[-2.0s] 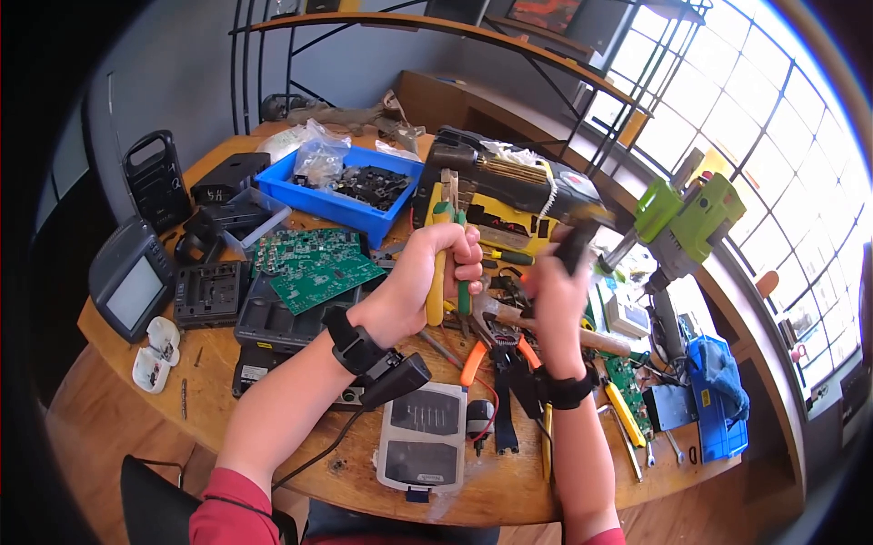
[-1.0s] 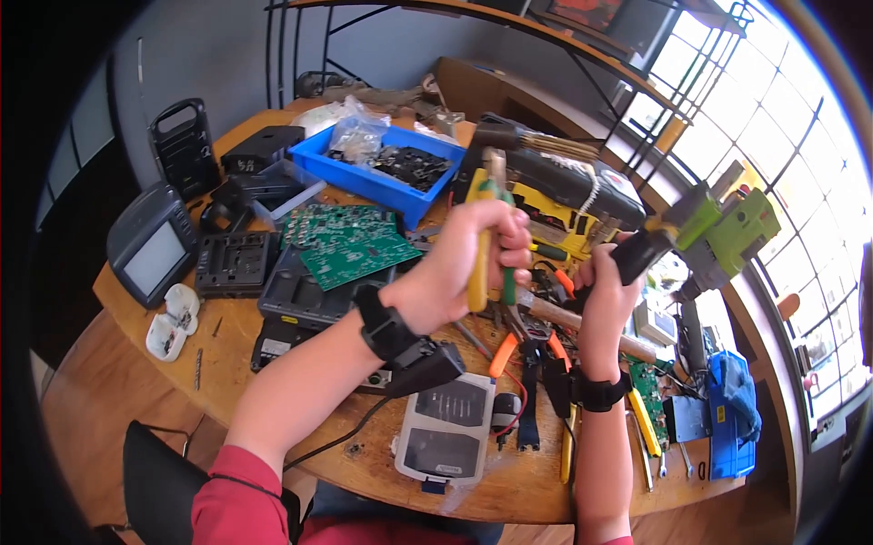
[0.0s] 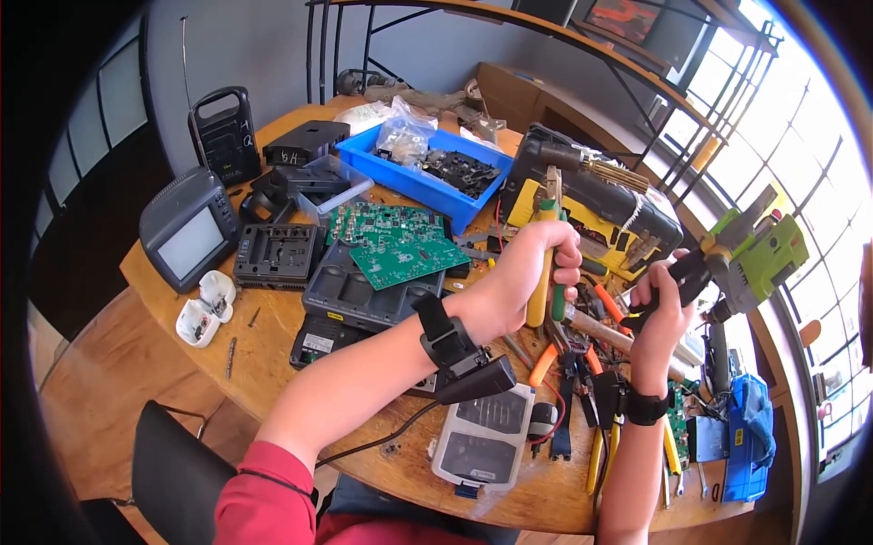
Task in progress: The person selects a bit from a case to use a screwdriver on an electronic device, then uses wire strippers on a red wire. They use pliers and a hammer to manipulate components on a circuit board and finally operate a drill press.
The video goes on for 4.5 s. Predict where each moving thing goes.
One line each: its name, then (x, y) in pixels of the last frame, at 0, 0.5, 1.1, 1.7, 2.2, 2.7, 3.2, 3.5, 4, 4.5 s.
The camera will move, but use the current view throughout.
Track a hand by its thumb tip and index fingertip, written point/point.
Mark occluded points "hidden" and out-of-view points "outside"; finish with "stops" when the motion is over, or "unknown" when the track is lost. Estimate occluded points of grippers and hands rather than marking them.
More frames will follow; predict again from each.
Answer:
pliers with yellow and green handles: (550, 234) (556, 246) (549, 235) (543, 231) (548, 239) (557, 251) (553, 245) (564, 254) (575, 253) (558, 247)
hammer with black and yellow handle: (696, 268) (645, 249) (697, 273) (675, 259) (664, 269) (644, 262) (697, 274) (706, 281) (679, 255) (602, 301)
dark cylindrical part with brass rods: (589, 163) (600, 177) (589, 164) (586, 160) (597, 174) (615, 187) (606, 179) (623, 187) (642, 184) (627, 189)
left hand: (570, 250)/(568, 245) (571, 248)/(571, 248) (565, 240)/(566, 241) (559, 237)/(560, 237) (563, 242)/(562, 242) (571, 255)/(573, 255) (567, 248)/(570, 250) (577, 259)/(580, 261) (588, 261)/(589, 263) (575, 246)/(574, 254)
right hand: (655, 265)/(665, 251) (628, 272)/(639, 259) (653, 268)/(667, 253) (635, 269)/(645, 255) (627, 271)/(642, 259) (618, 270)/(630, 263) (651, 264)/(671, 255) (663, 269)/(680, 255) (637, 273)/(646, 259) (623, 315)/(633, 293)

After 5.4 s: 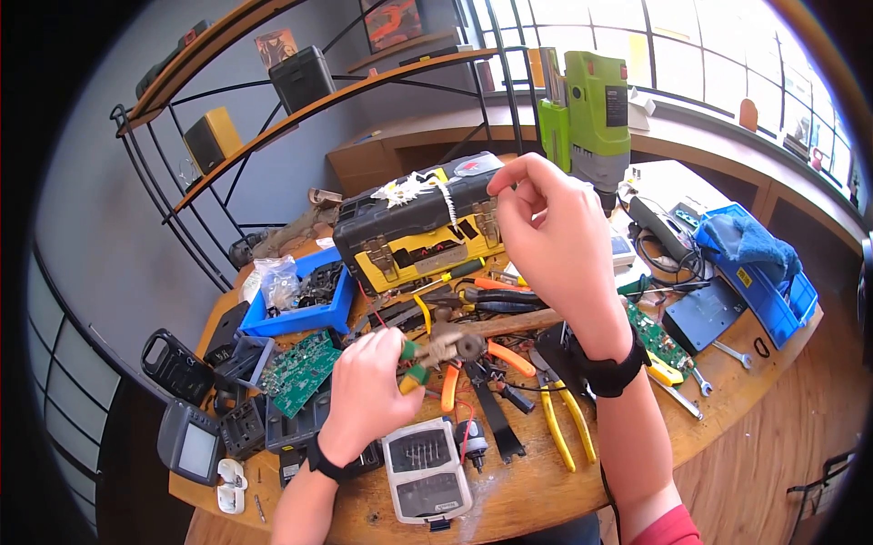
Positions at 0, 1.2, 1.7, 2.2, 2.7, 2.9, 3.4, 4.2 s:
pliers with yellow and green handles: (406, 365) (356, 384) (330, 350) (363, 348) (363, 336) (364, 333) (351, 381) (367, 386)
dark cylindrical part with brass rods: (471, 347) (410, 382) stops
left hand: (410, 378)/(396, 357) (359, 402)/(352, 376) (336, 358)/(350, 343) (359, 352)/(380, 341) (390, 358)/(409, 348) (397, 359)/(408, 345) (359, 398)/(360, 371) (372, 403)/(364, 386)

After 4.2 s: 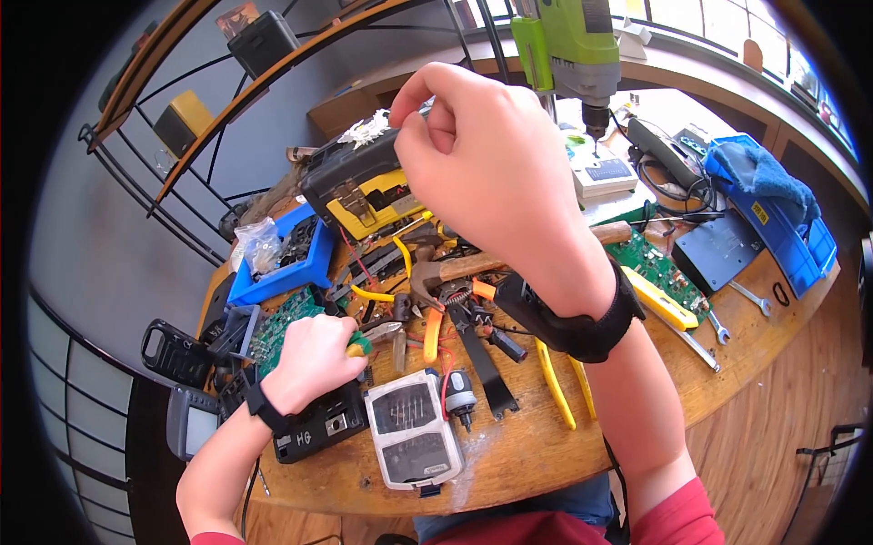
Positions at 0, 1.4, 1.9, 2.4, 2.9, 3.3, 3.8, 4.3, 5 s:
pliers with yellow and green handles: (349, 342) (502, 292) (495, 307) stops
left hand: (351, 361)/(342, 343) (496, 311)/(479, 239) (298, 237)/(350, 202) (252, 227)/(306, 173) (250, 224)/(243, 191) (317, 241)/(314, 222) (302, 294)/(298, 285) (325, 302)/(321, 293) (329, 306)/(325, 297)
right hand: (421, 125)/(417, 127) (421, 122)/(416, 120) (374, 152)/(362, 121) (331, 256)/(320, 199) (400, 205)/(384, 174) (456, 242)/(439, 217) (459, 270)/(443, 242) (450, 281)/(437, 252) (449, 282)/(434, 252)

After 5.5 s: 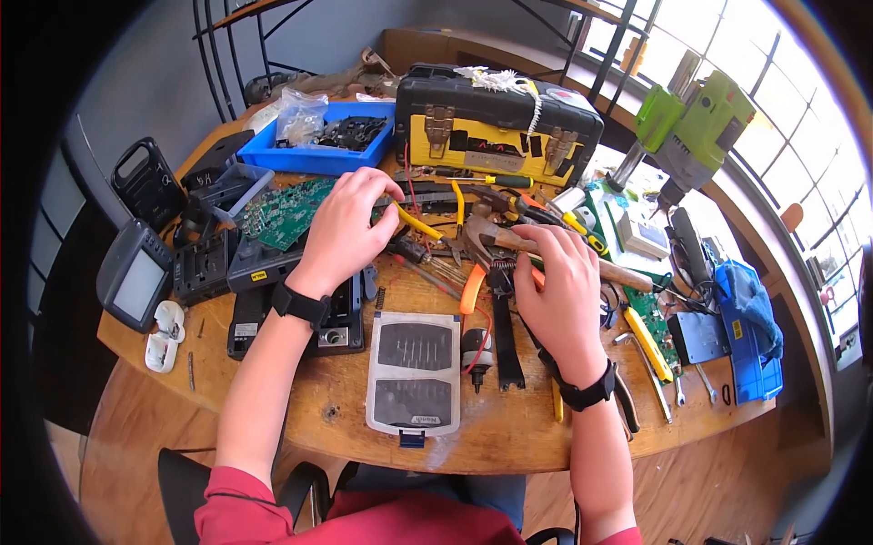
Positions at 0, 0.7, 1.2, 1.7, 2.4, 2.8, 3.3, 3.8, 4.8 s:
flat black bar: (506, 341) (506, 341) (506, 341) (506, 341) (506, 341) (503, 334) (511, 342) (606, 319) (484, 241)
left hand: (391, 207)/(391, 199) (391, 210)/(391, 203) (393, 213)/(389, 209) (393, 217)/(391, 211) (390, 221)/(389, 213) (393, 218)/(391, 213) (392, 214)/(391, 214) (399, 221)/(398, 221) (442, 286)/(450, 228)
right hand: (529, 255)/(527, 230) (524, 258)/(516, 245) (508, 274)/(497, 268) (541, 271)/(529, 264) (525, 338)/(510, 317) (505, 362)/(512, 340) (501, 389)/(521, 367) (568, 304)/(589, 265) (510, 198)/(508, 191)

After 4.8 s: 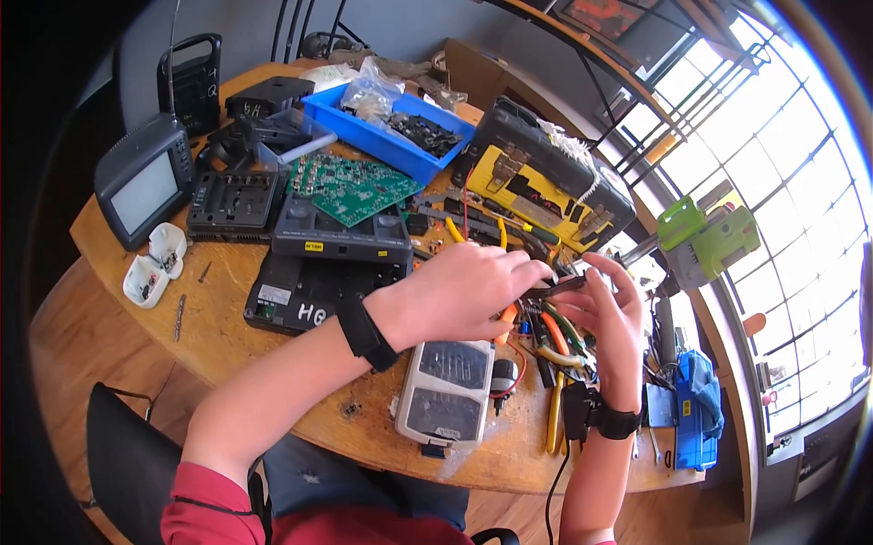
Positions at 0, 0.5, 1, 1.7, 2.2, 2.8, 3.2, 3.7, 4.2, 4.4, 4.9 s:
flat black bar: (548, 290) (515, 269) (497, 272) (496, 266) (493, 273) (486, 269) (484, 276) (486, 275) (463, 237) (464, 243) (468, 256)
claw hammer with wooden handle: (564, 296) (564, 296) (564, 296) (564, 296) (564, 296) (564, 296) (577, 301) (580, 304) (613, 299) (622, 308) (630, 313)
left hand: (507, 318)/(534, 272) (490, 288)/(507, 258) (474, 291)/(504, 260) (498, 285)/(514, 263) (502, 289)/(510, 268) (505, 285)/(507, 264) (500, 296)/(505, 264) (503, 297)/(506, 263) (499, 252)/(492, 227) (501, 259)/(492, 220) (479, 274)/(502, 217)
right hand: (590, 267)/(581, 257) (567, 242)/(548, 238) (568, 269)/(564, 248) (548, 273)/(546, 250) (560, 280)/(546, 256) (614, 274)/(606, 254) (574, 306)/(568, 295) (564, 305)/(555, 291) (566, 290)/(573, 286) (571, 298)/(576, 297) (572, 299)/(574, 295)

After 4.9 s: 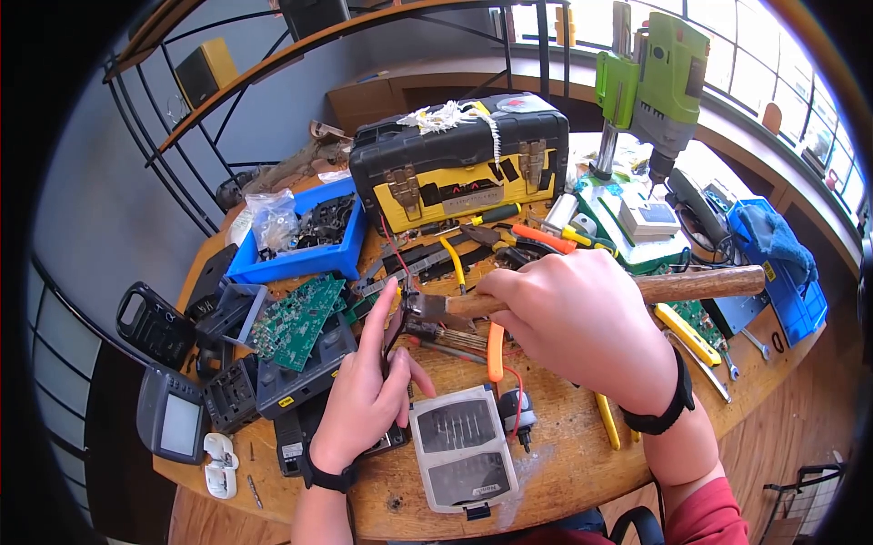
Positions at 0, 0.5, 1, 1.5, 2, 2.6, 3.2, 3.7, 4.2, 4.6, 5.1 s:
flat black bar: (393, 331) (396, 337) (400, 338) (402, 335) (399, 335) (412, 329) (505, 328) (573, 359) hidden hidden hidden
claw hammer with wooden handle: (573, 294) (576, 300) (572, 302) (586, 303) (569, 301) (571, 309) (636, 380) (719, 360) (619, 346) (536, 287) (426, 240)
left hand: (397, 354)/(386, 280) (392, 355)/(391, 279) (389, 369)/(385, 277) (392, 364)/(406, 299) (382, 365)/(397, 294) (405, 374)/(405, 296) (457, 382)/(465, 363) (460, 409)/(458, 348) (417, 377)/(429, 332) (413, 363)/(404, 308) (364, 341)/(360, 297)
right hand: (509, 310)/(511, 301) (525, 324)/(515, 309) (519, 334)/(492, 304) (530, 334)/(517, 311) (518, 336)/(491, 306) (531, 337)/(505, 301) (625, 378)/(604, 328) (706, 365)/(679, 332) (567, 390)/(591, 347) (505, 325)/(516, 299) (443, 323)/(443, 303)

